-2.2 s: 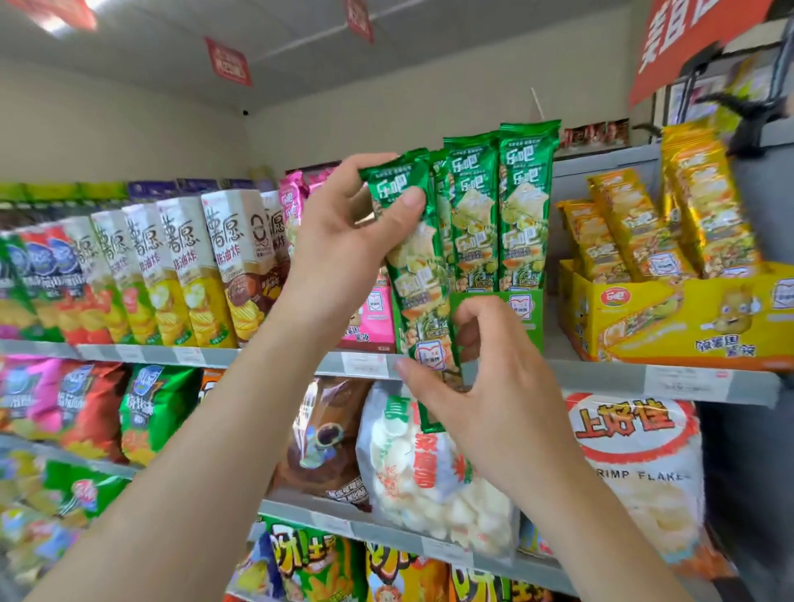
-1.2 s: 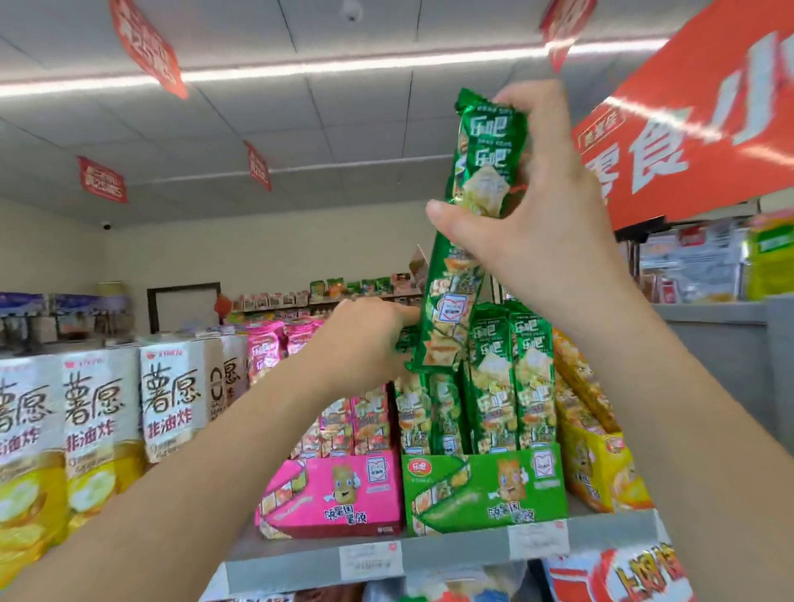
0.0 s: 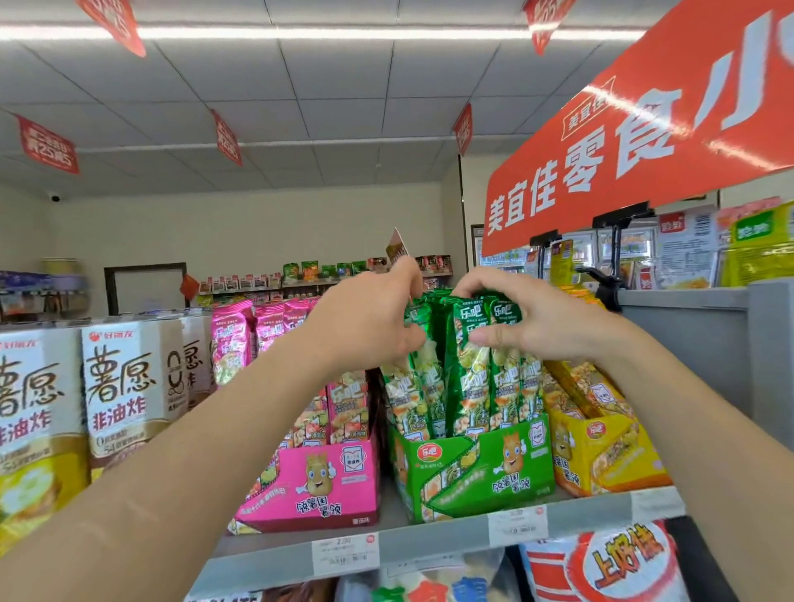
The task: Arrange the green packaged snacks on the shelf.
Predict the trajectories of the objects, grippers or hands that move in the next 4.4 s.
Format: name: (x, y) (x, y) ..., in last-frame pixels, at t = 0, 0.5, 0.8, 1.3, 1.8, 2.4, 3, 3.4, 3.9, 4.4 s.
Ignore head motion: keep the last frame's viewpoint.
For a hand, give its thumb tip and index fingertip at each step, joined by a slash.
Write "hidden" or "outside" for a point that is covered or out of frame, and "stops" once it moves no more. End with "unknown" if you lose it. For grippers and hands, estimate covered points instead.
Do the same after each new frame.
green snack packet: hidden (437, 366) (437, 354) (444, 209) (344, 238) (340, 366) (406, 481) (424, 508) (458, 544) (398, 587)
left hand: (416, 328)/(415, 294) (443, 321)/(439, 292) (441, 294)/(439, 275) (383, 144)/(358, 140) (234, 201)/(210, 228) (162, 281)/(193, 285) (256, 382)/(265, 385) (257, 404)/(306, 392) (338, 512)/(345, 489) outside/(462, 524)
right hand: (462, 335)/(449, 305) (454, 310)/(456, 296) (468, 313)/(454, 286) (438, 322)/(443, 264) (408, 298)/(423, 245) (448, 402)/(439, 344) (482, 545)/(497, 459) (514, 556)/(523, 490) (546, 548)/(560, 490) (492, 597)/(499, 537)

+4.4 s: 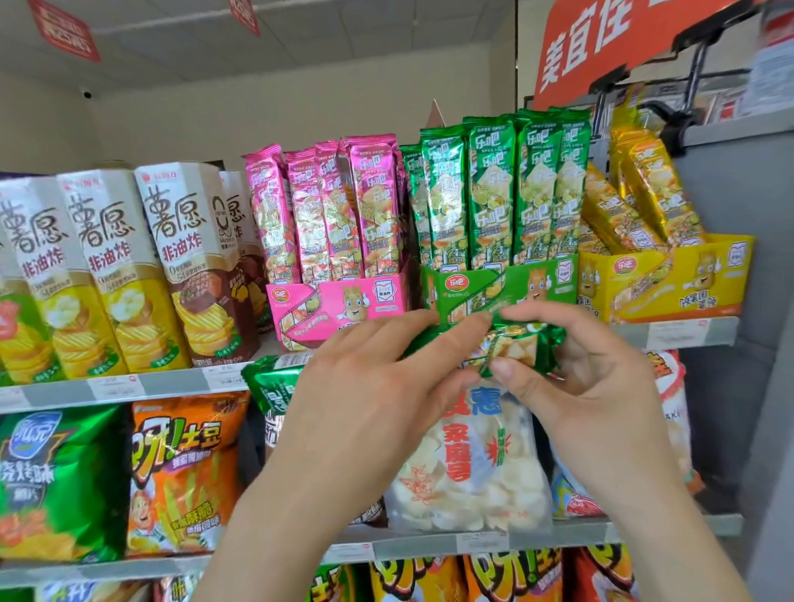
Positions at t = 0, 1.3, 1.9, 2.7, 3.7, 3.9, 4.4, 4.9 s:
green snack packet: (416, 351) (436, 434) (431, 394) (514, 231) outside outside (476, 46) (466, 178)
left hand: (472, 368)/(475, 321) (468, 404)/(446, 314) (347, 311)/(351, 316) (434, 311)/(435, 266) (488, 169)/(476, 118) (496, 166)/(481, 118) (483, 146)/(465, 154) (467, 149)/(474, 114)
right hand: (496, 364)/(505, 316) (481, 370)/(457, 349) (446, 399)/(425, 379) (618, 143)/(621, 97) outside outside outside (470, 72)/(489, 128)

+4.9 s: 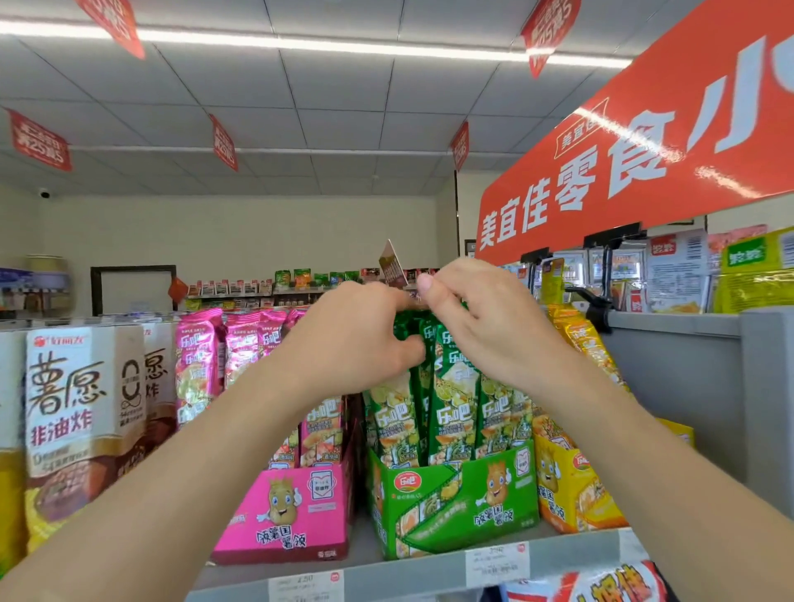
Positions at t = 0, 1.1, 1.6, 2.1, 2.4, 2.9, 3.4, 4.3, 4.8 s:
green snack packet: (419, 366) (439, 384) (439, 384) hidden hidden hidden hidden hidden hidden
green cardboard snack display box: (457, 500) (457, 494) (459, 493) (459, 492) (457, 494) (443, 497) (420, 493) (449, 484) (449, 484)
left hand: (420, 333)/(427, 297) (417, 331)/(402, 337) (435, 339)/(431, 327) (461, 347)/(451, 311) (463, 366)/(438, 308) (465, 360)/(433, 302) (498, 338)/(466, 297) (406, 321)/(394, 314) (427, 322)/(433, 299)
right hand: (424, 271)/(441, 315) (440, 344)/(433, 308) (430, 319)/(422, 311) (452, 326)/(428, 318) (477, 327)/(478, 286) (459, 462)/(487, 428) (447, 474)/(454, 417) (448, 349)/(460, 316) (452, 342)/(450, 308)

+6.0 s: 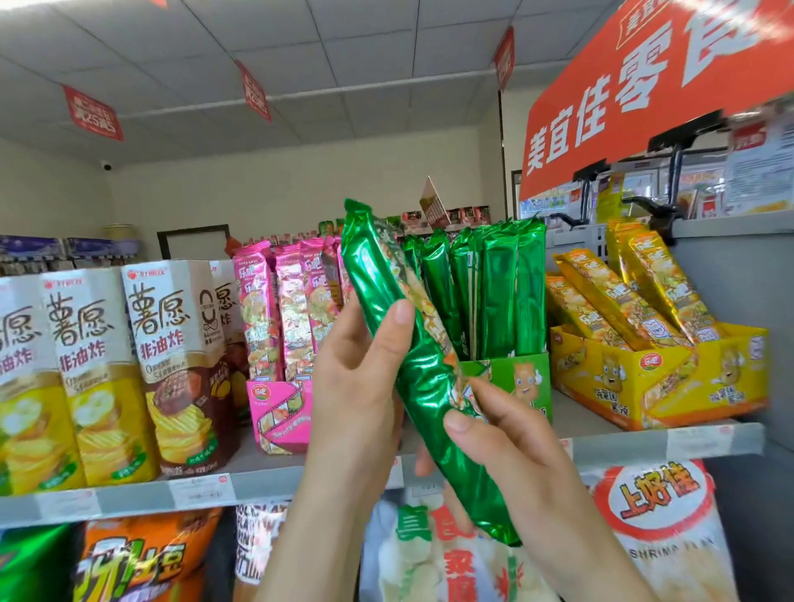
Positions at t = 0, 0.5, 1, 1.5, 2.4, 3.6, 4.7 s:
green snack packet: (424, 370) (446, 411) (560, 508) (629, 474) (639, 466) (598, 456) (690, 398)
left hand: (420, 305)/(421, 290) (473, 418)/(464, 383) (518, 417)/(490, 398) (502, 405)/(475, 374) (550, 468)/(563, 460) (517, 379)/(470, 320) (682, 453)/(627, 365)
right hand: (446, 423)/(414, 394) (475, 479)/(458, 451) (674, 583)/(578, 522) (748, 587)/(692, 506) (771, 432)/(709, 408) (683, 540)/(625, 456) (705, 310)/(637, 313)

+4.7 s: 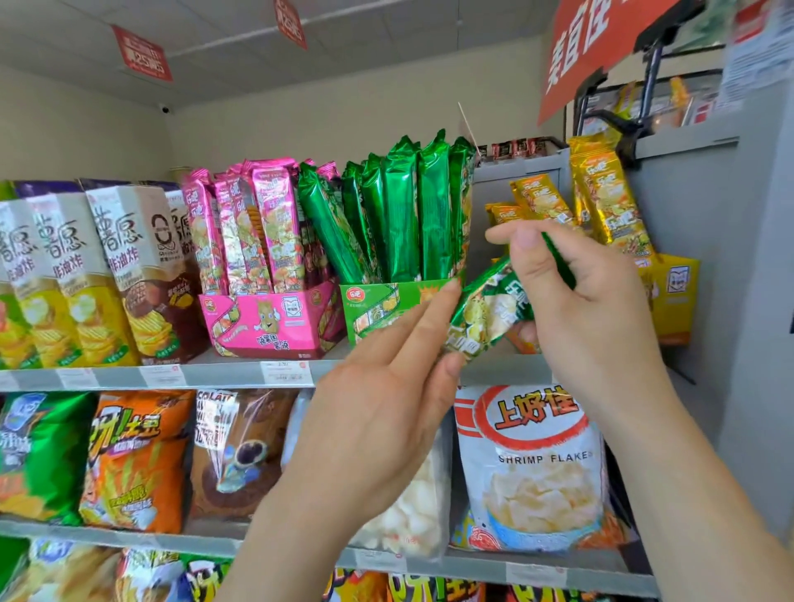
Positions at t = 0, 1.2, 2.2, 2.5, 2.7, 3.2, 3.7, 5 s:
green cardboard snack display box: (395, 308) (395, 308) (395, 308) (395, 308) (395, 308) (395, 308) (395, 308) (378, 316)
green snack packet: (490, 308) (234, 40) (368, 217) (374, 230) (374, 230) hidden hidden hidden
green snack packet: (333, 232) (333, 232) (333, 232) (333, 232) (333, 232) (355, 228) (352, 224) (314, 187)
left hand: (461, 353)/(457, 279) outside (390, 161)/(402, 126) (360, 166)/(379, 153) (364, 180)/(347, 156) (371, 180)/(375, 153) (375, 165)/(375, 159) (353, 137)/(347, 71)
right hand: (522, 223)/(487, 230) (353, 136)/(371, 91) (376, 180)/(375, 120) (368, 169)/(352, 114) (368, 171)/(360, 136) (347, 201)/(362, 145) (355, 176)/(362, 126) (404, 269)/(420, 244)

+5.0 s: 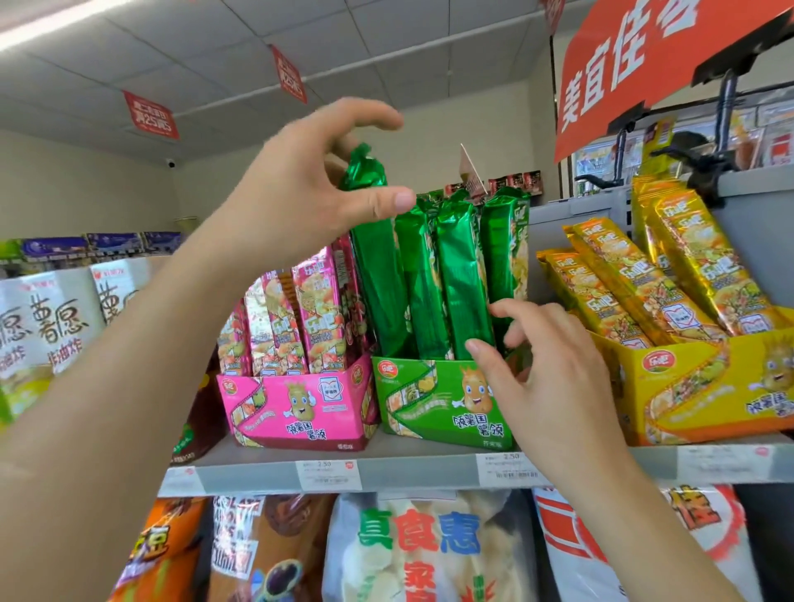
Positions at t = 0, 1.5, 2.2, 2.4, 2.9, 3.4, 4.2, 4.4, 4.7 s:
green snack packet: (380, 261) (330, 468) (334, 484) (328, 492) (344, 479) (338, 508) (389, 509) (293, 524) (298, 477)
left hand: (418, 195)/(402, 119) (282, 440)/(300, 418) (181, 431)/(197, 434) (139, 445)/(164, 436) (183, 466)/(211, 432) (296, 538)/(308, 483) (334, 572)/(330, 471) (240, 488)/(199, 395) (164, 439)/(171, 379)
right hand: (472, 343)/(485, 309) (335, 531)/(305, 558) outside/(341, 502) (329, 601)/(326, 494) (382, 544)/(381, 497) (338, 563)/(329, 518) (344, 522)/(327, 443) outside/(339, 450) (345, 567)/(335, 507)

